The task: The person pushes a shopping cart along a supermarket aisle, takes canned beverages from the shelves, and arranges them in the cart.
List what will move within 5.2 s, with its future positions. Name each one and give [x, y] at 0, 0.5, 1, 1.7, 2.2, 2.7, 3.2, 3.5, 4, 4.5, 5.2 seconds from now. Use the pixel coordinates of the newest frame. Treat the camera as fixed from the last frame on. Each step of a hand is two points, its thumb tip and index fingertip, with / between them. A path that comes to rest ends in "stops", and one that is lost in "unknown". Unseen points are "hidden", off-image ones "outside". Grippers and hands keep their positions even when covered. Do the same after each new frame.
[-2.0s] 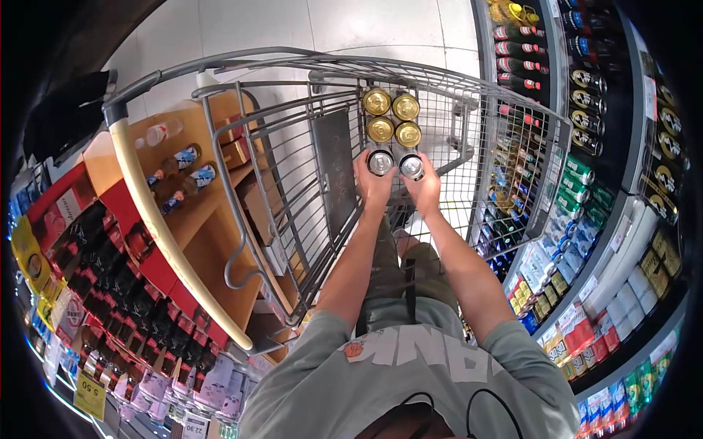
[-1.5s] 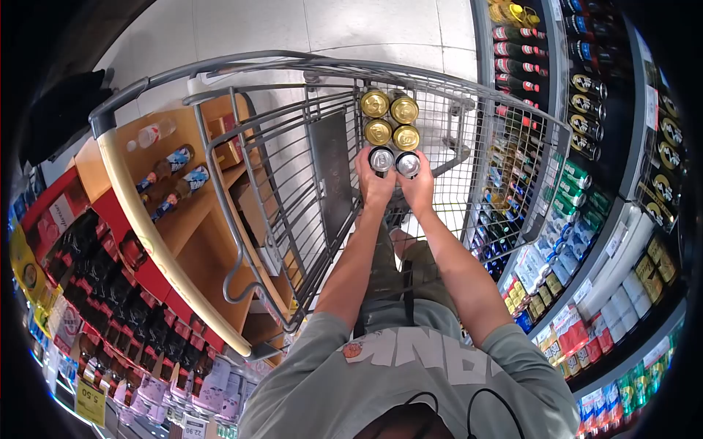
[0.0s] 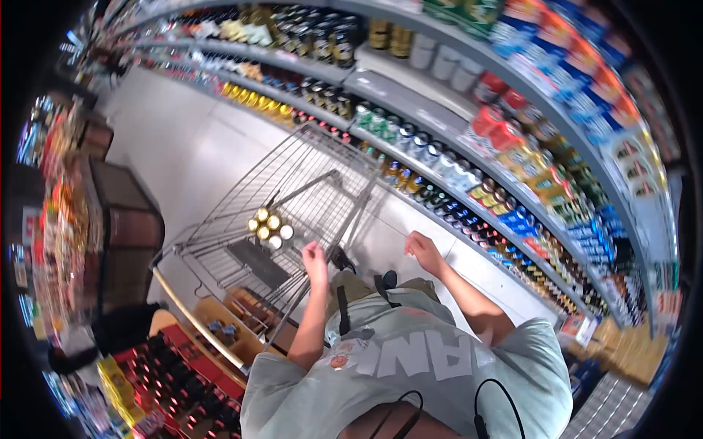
red and white can: [487, 119] [487, 119] [489, 117] [488, 118] [484, 114] [371, 187] [278, 257] [283, 256] stops
red and white can: [505, 133] [505, 133] [508, 133] [501, 135] [513, 132] [458, 197] [341, 208] [303, 229] [306, 245] [303, 242] [298, 244]
left hand: [319, 246]/[316, 241] [448, 219]/[451, 212] [498, 128]/[492, 97] [495, 128]/[500, 108] [497, 130]/[491, 99] [394, 201]/[369, 171] [294, 257]/[260, 253] [293, 257]/[271, 254] [297, 252]/[280, 250] [296, 249]/[277, 250] [292, 255]/[274, 253]
right hand: [409, 239]/[407, 250] [483, 279]/[477, 280] [524, 143]/[532, 126] [507, 140]/[512, 111] [523, 150]/[529, 121] [472, 218]/[475, 183] [353, 220]/[334, 192] [303, 236]/[289, 215] [305, 248]/[297, 237] [301, 247]/[296, 231] [296, 252]/[294, 230]

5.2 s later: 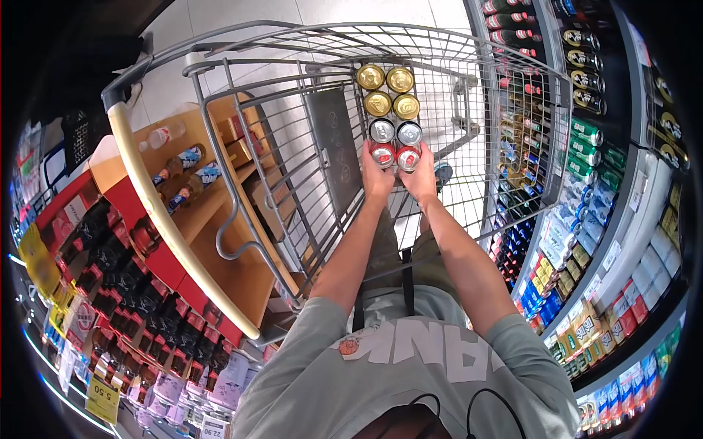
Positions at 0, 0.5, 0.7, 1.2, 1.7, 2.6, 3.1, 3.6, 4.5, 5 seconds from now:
gold can with silver lid: [591, 321] [591, 321] [591, 321] [591, 321] [591, 321] [591, 321] [591, 323] [595, 334] [478, 337] [398, 230]
gold can with silver lid: [582, 332] [582, 332] [582, 332] [582, 332] [582, 332] [582, 332] [583, 333] [585, 341] [535, 376] [470, 256]
left hand: [388, 166]/[365, 140] [388, 169]/[362, 144] [386, 180]/[360, 157] [405, 231]/[402, 217] [492, 323]/[494, 323] [590, 343]/[593, 340] [585, 340]/[601, 334] [586, 349]/[604, 345] [482, 354]/[490, 352] [405, 253]/[393, 222]
right hand: [400, 170]/[422, 141] [399, 174]/[424, 144] [404, 181]/[423, 155] [493, 237]/[481, 235] [479, 340]/[475, 342] [564, 370]/[567, 367] [578, 344]/[595, 337] [578, 350]/[596, 345] [525, 383]/[551, 383] [473, 273]/[498, 245]

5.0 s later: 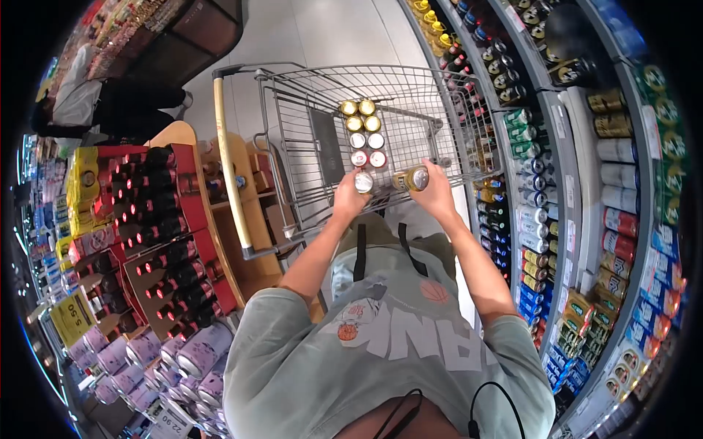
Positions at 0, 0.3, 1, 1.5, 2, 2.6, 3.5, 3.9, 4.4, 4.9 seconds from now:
gold can with silver lid: [411, 179] [396, 175] [383, 177] [382, 176] [382, 175] [384, 176] [384, 176] [384, 181] [387, 188] [373, 192]
left hand: [369, 196]/[357, 169] [370, 185]/[359, 167] [372, 182]/[355, 171] [372, 182]/[358, 171] [374, 178]/[350, 162] [361, 157]/[350, 156] [362, 160]/[350, 160] [360, 160]/[358, 165] [360, 166]/[354, 170] [386, 198]/[382, 196]
right hand: [415, 189]/[425, 161] [393, 184]/[403, 165] [379, 186]/[392, 172] [374, 183]/[389, 171] [374, 183]/[392, 163] [371, 161]/[387, 155] [381, 157]/[393, 160] [372, 175]/[388, 165] [377, 177]/[398, 165] [409, 176]/[410, 175]

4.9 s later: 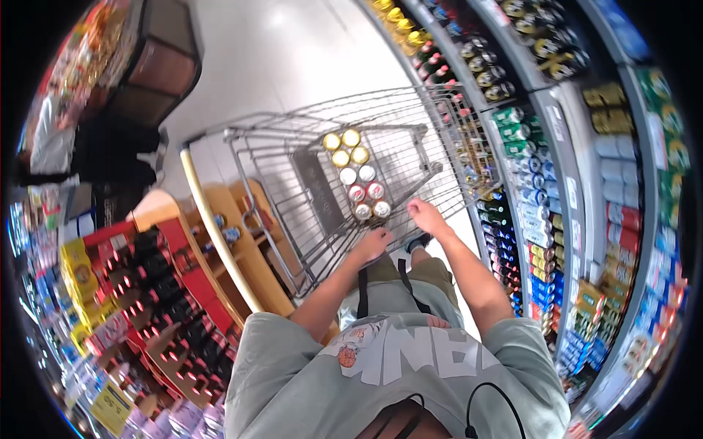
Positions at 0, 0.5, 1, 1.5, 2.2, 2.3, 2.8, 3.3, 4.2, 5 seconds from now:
gold can with red rim and green tab: [590, 294] [590, 294] [590, 294] [590, 294] [590, 294] [590, 294] [590, 294] [594, 302] [588, 281] [593, 273]
gold can with red rim and green tab: hidden [589, 311] [589, 311] [589, 311] [589, 311] [589, 311] [589, 311] [590, 319] [582, 302] [589, 294]
left hand: [391, 236]/[386, 232] [419, 236]/[407, 228] [405, 214]/[395, 213] [408, 228]/[402, 227] [426, 260]/[413, 257] [434, 266]/[420, 264] [438, 287]/[423, 281] [439, 298]/[425, 289] [443, 311]/[428, 308] [436, 314]/[425, 308]
right hand: [411, 209]/[411, 205] [467, 279]/[461, 279] [443, 351]/[439, 348] [454, 344]/[451, 342] [505, 327]/[503, 323] [515, 325]/[513, 321] [548, 321]/[549, 317] [598, 335]/[607, 328] [593, 309]/[610, 298] [599, 305]/[611, 289]

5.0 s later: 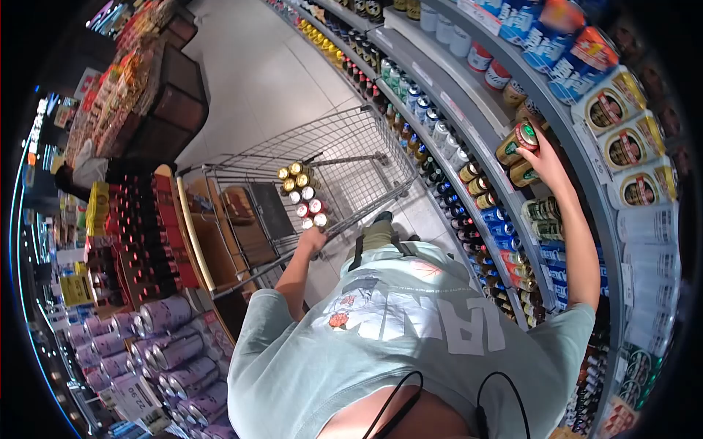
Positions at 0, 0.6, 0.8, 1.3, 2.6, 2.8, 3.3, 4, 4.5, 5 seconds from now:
gold can with red rim and green tab: [517, 144] [351, 142] [322, 156] [316, 163] stops
gold can with red rim and green tab: [526, 170] hidden hidden hidden hidden hidden [319, 154] [319, 156] stops
left hand: [327, 234]/[321, 233] [333, 179]/[354, 178] [328, 176]/[350, 168] [311, 173]/[321, 157] unknown
right hand: [518, 150]/[526, 123] [350, 145]/[334, 122] [321, 156]/[308, 141] [316, 161]/[303, 153] [312, 165]/[302, 158] [313, 166]/[304, 159] [311, 167]/[302, 159] [313, 166]/[302, 156] [313, 163]/[309, 149] [370, 192]/[369, 195]

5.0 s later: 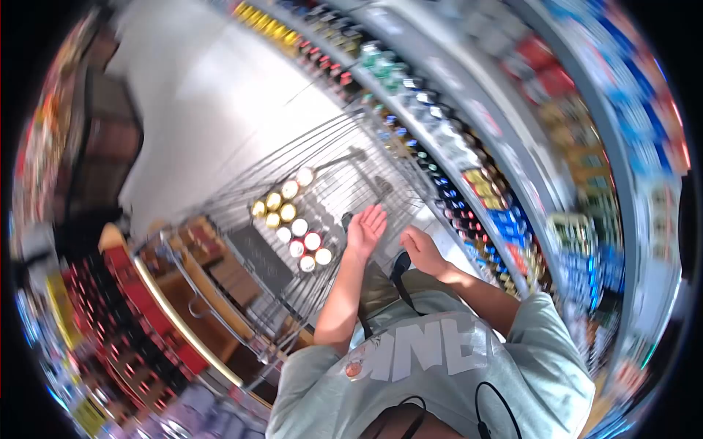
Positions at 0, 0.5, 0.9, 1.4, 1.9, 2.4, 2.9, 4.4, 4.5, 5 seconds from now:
olive green can: [571, 225] [571, 225] [573, 227] [569, 223] [551, 219] [331, 206] [310, 205] [304, 204] stops
olive green can: hidden [588, 255] [582, 260] [575, 249] [559, 243] hidden hidden hidden hidden [327, 197]
left hand: [361, 211]/[372, 204] [450, 279]/[460, 280] [468, 289]/[471, 287] [401, 304]/[408, 299] [293, 261]/[296, 256] [250, 215]/[243, 221] [258, 212]/[249, 214] [264, 211]/[263, 212] stops
right hand: [406, 237]/[405, 241] [537, 302]/[533, 302] [591, 249]/[611, 229] [579, 241]/[594, 218] [563, 249]/[578, 212] [334, 217]/[322, 193] [310, 213]/[298, 195] [321, 204]/[303, 191] [324, 207]/[306, 191] [323, 205]/[316, 186]

